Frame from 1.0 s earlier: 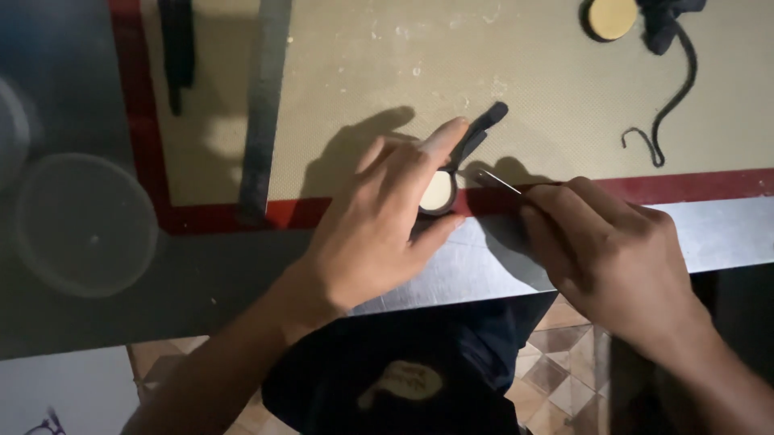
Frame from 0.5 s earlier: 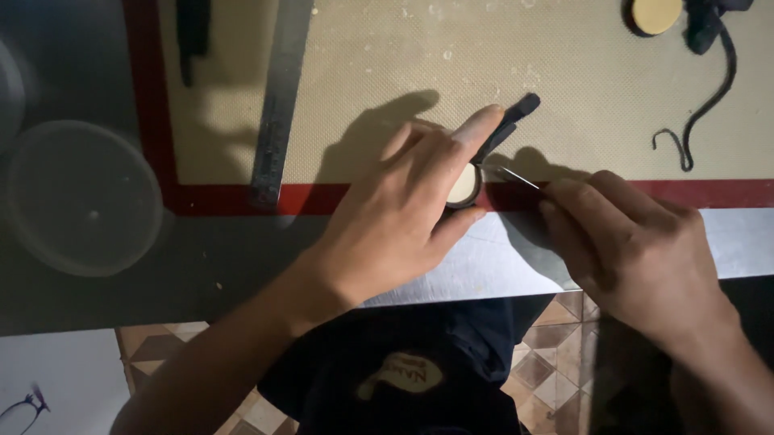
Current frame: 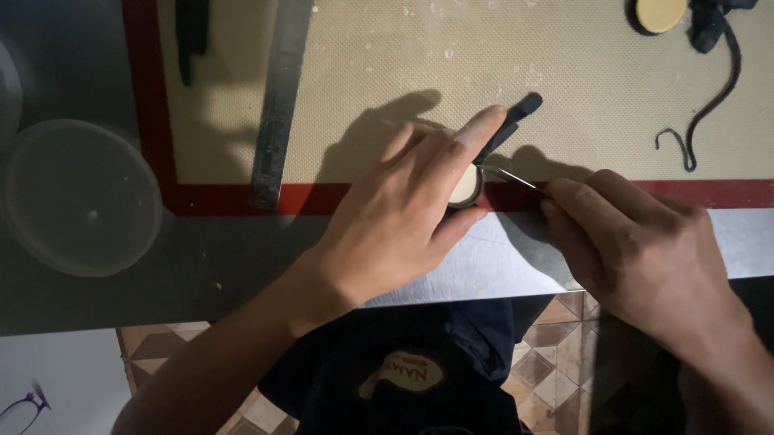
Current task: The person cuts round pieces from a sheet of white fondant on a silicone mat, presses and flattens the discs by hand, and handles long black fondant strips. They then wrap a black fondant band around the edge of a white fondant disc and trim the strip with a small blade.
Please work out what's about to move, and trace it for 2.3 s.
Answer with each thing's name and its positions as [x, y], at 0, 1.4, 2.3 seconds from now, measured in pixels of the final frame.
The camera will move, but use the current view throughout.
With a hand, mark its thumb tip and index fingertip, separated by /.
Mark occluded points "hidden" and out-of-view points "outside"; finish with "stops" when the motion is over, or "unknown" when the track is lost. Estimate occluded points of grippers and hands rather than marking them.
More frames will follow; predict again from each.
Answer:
left hand: [490, 216]/[491, 107] [477, 224]/[492, 118] [477, 225]/[487, 120]
right hand: [552, 212]/[559, 185] [547, 219]/[548, 190] [545, 219]/[547, 197]

